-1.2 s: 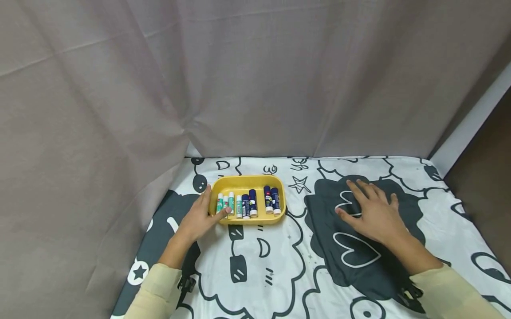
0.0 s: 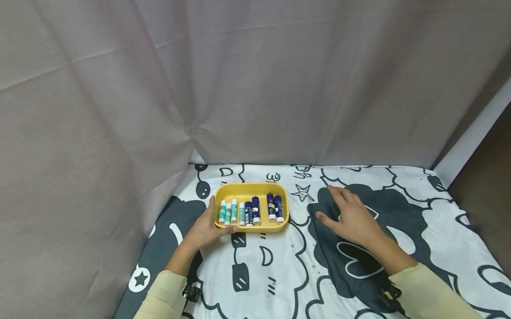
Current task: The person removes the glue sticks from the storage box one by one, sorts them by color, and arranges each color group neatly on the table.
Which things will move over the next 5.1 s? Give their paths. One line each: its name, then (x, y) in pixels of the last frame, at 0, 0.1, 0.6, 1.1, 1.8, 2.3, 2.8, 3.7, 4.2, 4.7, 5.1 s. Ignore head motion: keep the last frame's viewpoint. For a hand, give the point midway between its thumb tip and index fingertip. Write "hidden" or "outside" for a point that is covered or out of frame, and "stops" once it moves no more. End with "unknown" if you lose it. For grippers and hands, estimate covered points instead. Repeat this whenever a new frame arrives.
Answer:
right hand: (330, 198) (327, 198) (311, 198) (299, 199) (291, 199) (285, 200) (278, 200) (275, 200) (274, 201) (265, 204) (263, 204)

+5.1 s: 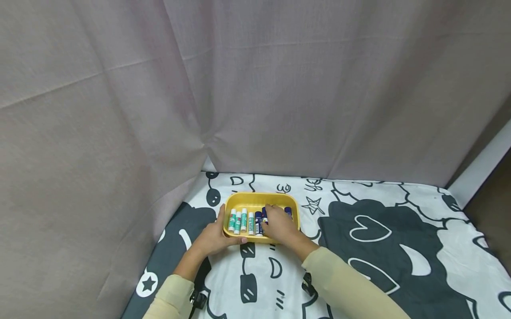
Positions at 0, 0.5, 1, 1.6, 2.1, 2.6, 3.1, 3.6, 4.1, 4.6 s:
blue glue stick with red label mark: (265, 220) (264, 219) (267, 217) (274, 214) (283, 215) (291, 216) (302, 217) (312, 220) (323, 223) (330, 230)
right hand: (273, 214) (272, 216) (274, 211) (282, 206) (292, 207) (301, 209) (311, 210) (321, 212) (331, 216) (339, 223)

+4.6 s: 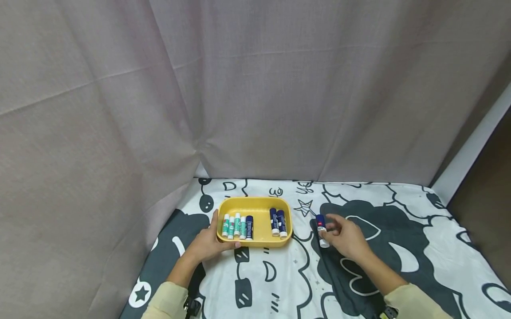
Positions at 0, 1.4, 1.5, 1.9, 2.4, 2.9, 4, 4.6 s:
right hand: (331, 223) (329, 233) (329, 232) (330, 226) (326, 216) (316, 212) (288, 211) (279, 212)

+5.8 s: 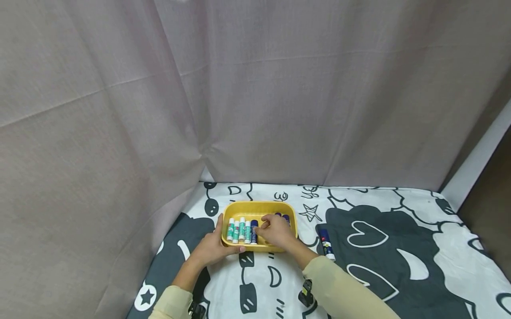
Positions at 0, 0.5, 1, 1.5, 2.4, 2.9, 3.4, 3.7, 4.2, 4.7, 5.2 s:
blue glue stick with white lettering: (254, 232) (254, 232) (254, 233) (255, 232) (265, 224) (276, 222) (286, 224) (291, 226) (302, 227) (314, 232) (329, 235)
right hand: (266, 224) (263, 226) (262, 225) (264, 225) (275, 217) (286, 214) (294, 213) (299, 216) (310, 216) (321, 221) (336, 224)

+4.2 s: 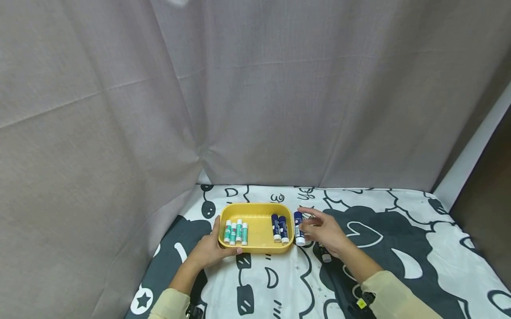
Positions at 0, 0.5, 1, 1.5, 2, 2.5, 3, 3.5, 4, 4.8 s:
blue glue stick with white lettering: (299, 228) (310, 232) (325, 235) (336, 242) (338, 246) (337, 247) (335, 247) stops
right hand: (306, 217) (317, 221) (332, 224) (341, 230) (342, 235) (339, 235) (338, 236) (339, 227) (330, 220) (308, 215)

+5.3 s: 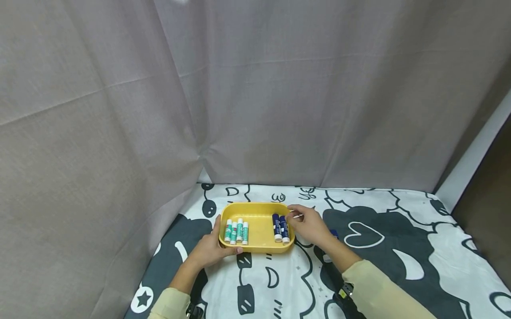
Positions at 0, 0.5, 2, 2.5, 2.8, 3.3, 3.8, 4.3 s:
dark blue glue stick with white base: (276, 228) (276, 228) (273, 226) (272, 226) (269, 227) (266, 225) (266, 223) (266, 220)
right hand: (295, 212) (287, 212) (278, 220) (277, 221) (274, 222) (273, 222) (274, 221) (277, 218)

